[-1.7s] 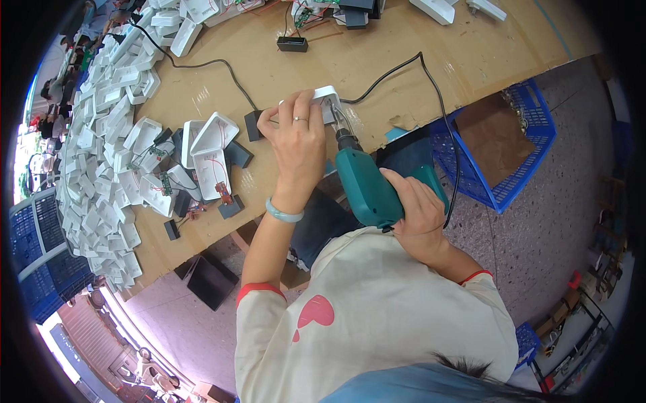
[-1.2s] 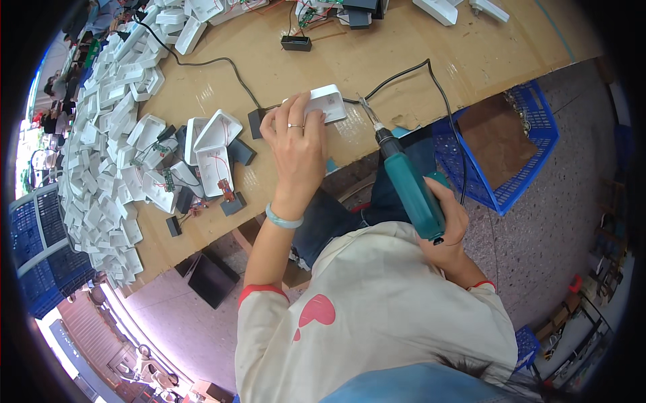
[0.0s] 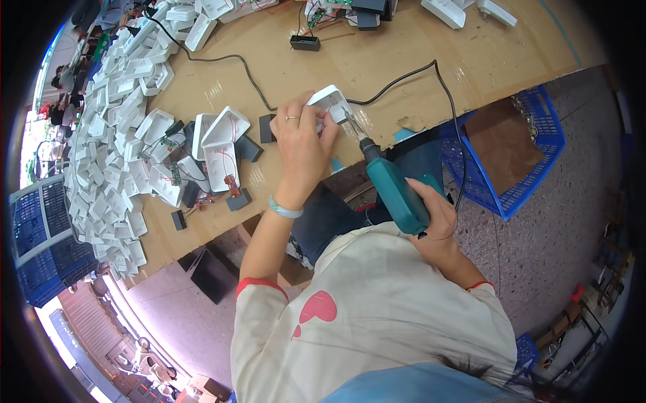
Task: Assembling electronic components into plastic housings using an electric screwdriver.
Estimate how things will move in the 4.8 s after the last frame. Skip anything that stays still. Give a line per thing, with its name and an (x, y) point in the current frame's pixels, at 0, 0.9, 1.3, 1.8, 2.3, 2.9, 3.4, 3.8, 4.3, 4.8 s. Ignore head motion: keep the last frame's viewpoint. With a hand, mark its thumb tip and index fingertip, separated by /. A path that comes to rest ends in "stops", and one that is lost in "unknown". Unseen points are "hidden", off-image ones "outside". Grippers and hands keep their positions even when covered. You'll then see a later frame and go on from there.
teal corded soldering gun: (395, 191) (384, 168) (383, 168) (381, 169) (382, 173) (396, 184) (406, 190) (416, 183) (411, 189) (397, 182)
left hand: (331, 120)/(324, 116) (325, 113)/(319, 108) (325, 112)/(318, 109) (325, 111)/(320, 110) (327, 111)/(320, 110) (327, 111)/(320, 108) (326, 118)/(316, 111) (304, 153)/(280, 135) (325, 123)/(324, 115) (329, 121)/(328, 114)
right hand: (402, 209)/(406, 178) (404, 186)/(395, 154) (402, 187)/(396, 156) (400, 188)/(395, 154) (401, 189)/(394, 155) (405, 199)/(406, 167) (413, 204)/(417, 173) (424, 196)/(425, 170) (421, 205)/(420, 177) (412, 200)/(407, 169)

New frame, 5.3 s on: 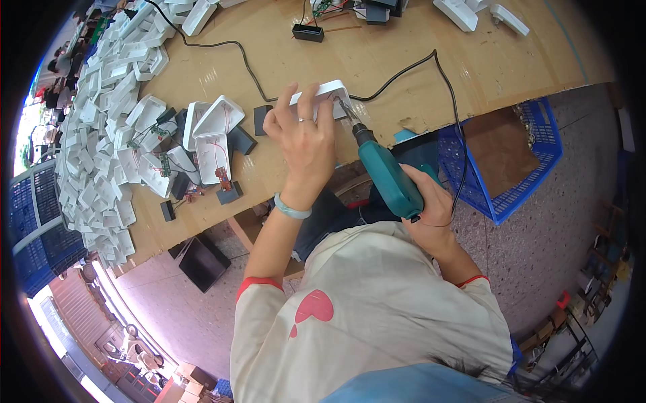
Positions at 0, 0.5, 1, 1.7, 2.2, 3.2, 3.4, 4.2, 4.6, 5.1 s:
teal corded soldering gun: (388, 177) (384, 176) (379, 176) (378, 180) (404, 194) (429, 168) (431, 160) (443, 153) stops
white plastic housing: (321, 100) (322, 100) (321, 101) (322, 99) (323, 100) (228, 104) (234, 115) stops
white plastic housing: (199, 17) (199, 17) (199, 17) (199, 17) (199, 17) (199, 17) (192, 14) (326, 73) (332, 72) (332, 72)
black battery holder with wired board: (308, 32) (308, 32) (308, 32) (308, 32) (308, 32) (308, 32) (308, 32) (308, 32) (308, 32) (291, 10)
left hand: (326, 111)/(326, 106) (327, 111)/(327, 106) (327, 111)/(327, 105) (327, 112)/(326, 104) (328, 110)/(326, 105) (242, 104)/(209, 97) (205, 21)/(190, 23) (330, 104)/(331, 95) outside (244, 10)/(240, 5)
right hand: (401, 198)/(399, 165) (402, 198)/(397, 163) (401, 199)/(397, 168) (405, 203)/(394, 166) (407, 208)/(414, 178) (421, 178)/(437, 159) (425, 174)/(440, 156) (433, 165)/(449, 149) stops

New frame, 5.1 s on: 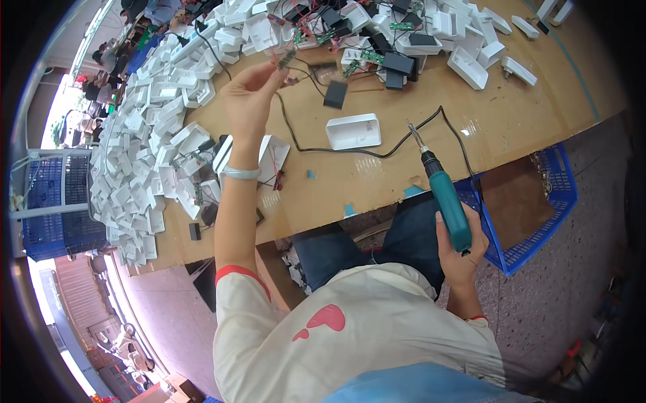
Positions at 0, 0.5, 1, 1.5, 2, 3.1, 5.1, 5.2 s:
teal corded soldering gun: (448, 207) (445, 217) (429, 223) (431, 225) (430, 221) (401, 199) (402, 206) (405, 209)
black battery holder with wired board: (323, 73) (308, 179) (294, 181) (295, 178) (296, 176) (306, 175) stops
black battery holder with wired board: (335, 95) (333, 116) stops
green circuit board with red wires: (287, 58) (319, 140) hidden hidden hidden (308, 139) stops
left hand: (284, 69)/(280, 62) (308, 121)/(316, 117) (358, 140)/(354, 135) (352, 149)/(354, 153) (353, 137)/(348, 135) (363, 138)/(361, 131) stops
right hand: (439, 217)/(454, 203) (433, 225)/(448, 211) (426, 233)/(438, 216) (425, 234)/(437, 216) (426, 231)/(438, 212) (412, 222)/(415, 194) (413, 230)/(416, 200) (415, 231)/(419, 202)

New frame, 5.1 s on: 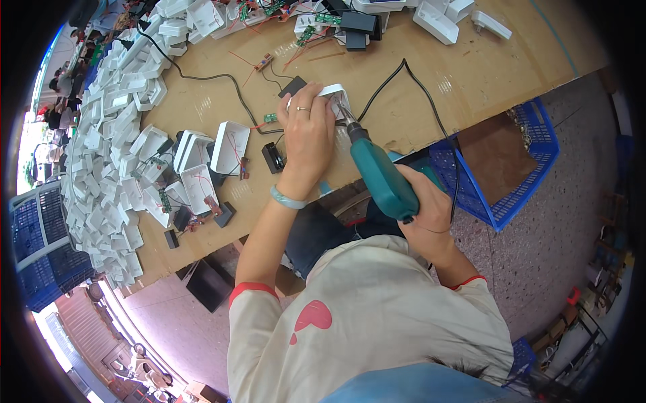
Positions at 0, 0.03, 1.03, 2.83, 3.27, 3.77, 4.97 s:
teal corded soldering gun: (382, 175) (386, 178) (439, 191) (385, 176) (382, 176) (380, 180) (411, 193)
white plastic housing: (329, 102) (329, 102) (250, 120) (316, 127) stops
black battery holder with wired board: (273, 157) (273, 157) (279, 165) (270, 183) stops
green circuit board with red wires: (270, 118) (270, 118) (284, 115) (274, 111) stops
left hand: (329, 107)/(325, 99) (329, 107)/(325, 99) (269, 130)/(259, 129) (317, 130)/(311, 127) stops
right hand: (398, 199)/(396, 167) (400, 200)/(400, 169) (422, 199)/(438, 184) (393, 192)/(393, 169) (397, 194)/(393, 168) (399, 195)/(394, 170) (412, 205)/(416, 184)

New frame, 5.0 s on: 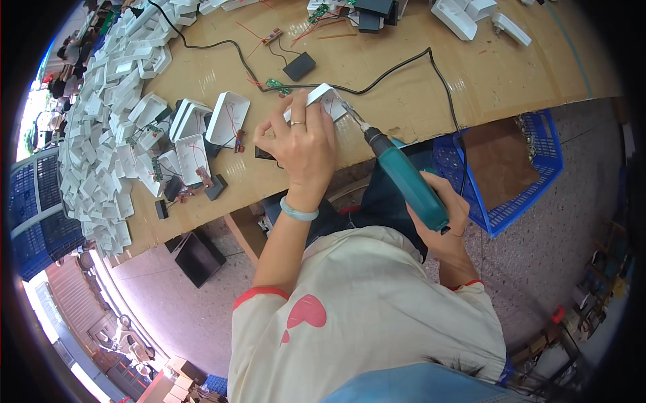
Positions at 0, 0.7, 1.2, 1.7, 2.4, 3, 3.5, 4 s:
teal corded soldering gun: (410, 184) (414, 190) (391, 168) (387, 164) (385, 168) (385, 169) (415, 183) (414, 174)
white plastic housing: (320, 105) (319, 107) (320, 105) (320, 105) (321, 106) (320, 106) (320, 105) (221, 133)
black battery holder with wired board: (263, 152) (263, 152) (263, 152) (263, 152) (263, 152) (263, 152) (263, 152) (197, 195)
left hand: (319, 111)/(315, 109) (323, 121)/(319, 121) (323, 121)/(318, 120) (322, 121)/(317, 119) (323, 120)/(318, 120) (322, 121)/(317, 118) (327, 119)/(316, 112) (238, 141)/(216, 136)
right hand: (409, 197)/(416, 175) (409, 200)/(417, 182) (397, 186)/(400, 161) (398, 183)/(399, 157) (404, 188)/(401, 161) (405, 190)/(400, 160) (411, 193)/(418, 173) (407, 185)/(416, 167)

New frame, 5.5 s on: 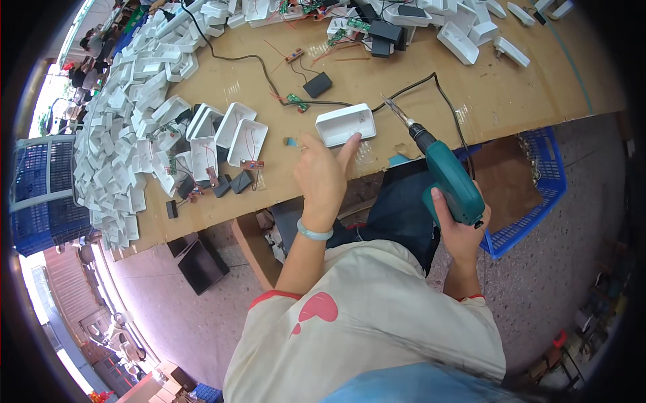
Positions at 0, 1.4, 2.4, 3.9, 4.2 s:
teal corded soldering gun: (451, 179) (411, 209) (399, 191) (395, 200) (403, 208)
white plastic housing: (345, 125) (358, 122) stops
black battery holder with wired board: (317, 85) (295, 134) hidden hidden hidden
left hand: (357, 139)/(317, 144) (354, 133)/(354, 125) stops
right hand: (435, 191)/(446, 176) (414, 225)/(422, 200) (409, 212)/(413, 184) (401, 217)/(411, 189) (405, 222)/(416, 195)

